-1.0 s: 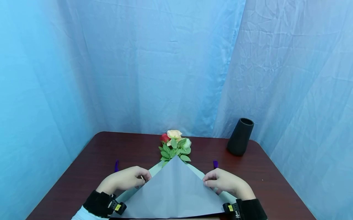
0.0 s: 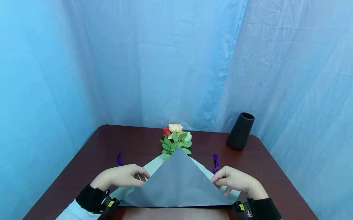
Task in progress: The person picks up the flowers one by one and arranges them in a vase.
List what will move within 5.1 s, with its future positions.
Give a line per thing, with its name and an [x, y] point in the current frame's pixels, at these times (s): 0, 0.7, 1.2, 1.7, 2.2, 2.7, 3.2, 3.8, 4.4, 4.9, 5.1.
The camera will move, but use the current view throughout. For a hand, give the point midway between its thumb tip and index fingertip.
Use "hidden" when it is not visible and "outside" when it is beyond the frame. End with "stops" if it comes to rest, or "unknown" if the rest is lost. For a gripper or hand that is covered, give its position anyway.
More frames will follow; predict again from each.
pale green wrapping paper: [176, 186] [176, 190] [175, 189] [175, 194] stops
large peach rose: [175, 143] [175, 143] [175, 143] [175, 143] [175, 143] [175, 143] [175, 143] [175, 153] stops
bunch of red, peach and white roses: [176, 145] [176, 145] [176, 145] [176, 145] [176, 145] [176, 145] [176, 145] [177, 155] [180, 158] [179, 156] [179, 155]
left hand: [148, 182] [148, 189] [148, 195] [149, 196] [149, 199] [149, 199] [149, 199] [149, 195] [152, 192] stops
right hand: [213, 184] [209, 186] [207, 192] [205, 196] [204, 198] [205, 199] [204, 198] [205, 195] [206, 190] stops

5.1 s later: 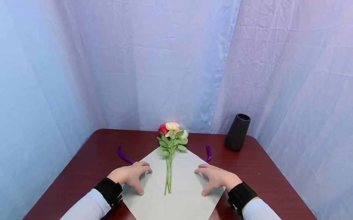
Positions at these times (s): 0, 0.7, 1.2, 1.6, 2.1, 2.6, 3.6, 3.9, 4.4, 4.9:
left hand: [149, 183] [148, 184] [147, 187] [140, 188] [139, 189] [141, 183] [160, 154] [165, 151] [180, 156] [188, 156]
right hand: [199, 183] [198, 183] [197, 182] [191, 183] [190, 183] [191, 183] [199, 155] [206, 146] [216, 138] [227, 131]

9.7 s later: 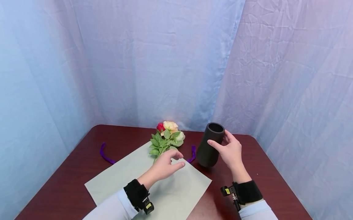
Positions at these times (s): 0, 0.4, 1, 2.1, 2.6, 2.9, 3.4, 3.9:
black vase: [210, 145] [208, 149] [208, 154] stops
left hand: [185, 160] [181, 162] [179, 165] [175, 162] [170, 155] [167, 150] [164, 143] [165, 141]
right hand: [215, 134] [212, 138] [212, 143] [215, 146] stops

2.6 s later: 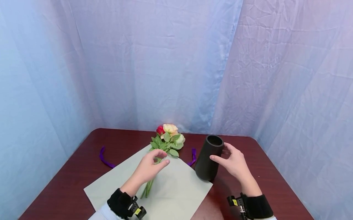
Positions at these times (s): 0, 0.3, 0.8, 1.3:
left hand: [170, 158] [167, 153] [163, 145] [164, 144]

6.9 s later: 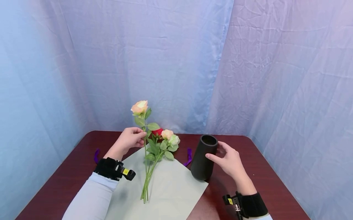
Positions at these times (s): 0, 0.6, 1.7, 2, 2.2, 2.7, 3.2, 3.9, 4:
large peach rose: [145, 138] [142, 141] [140, 132] [140, 129] [141, 127] [141, 123] [141, 120] [145, 114] [146, 113]
left hand: [147, 134] [143, 135] [140, 129] [141, 127] [141, 125] [140, 120] [139, 116] [142, 110] [143, 109]

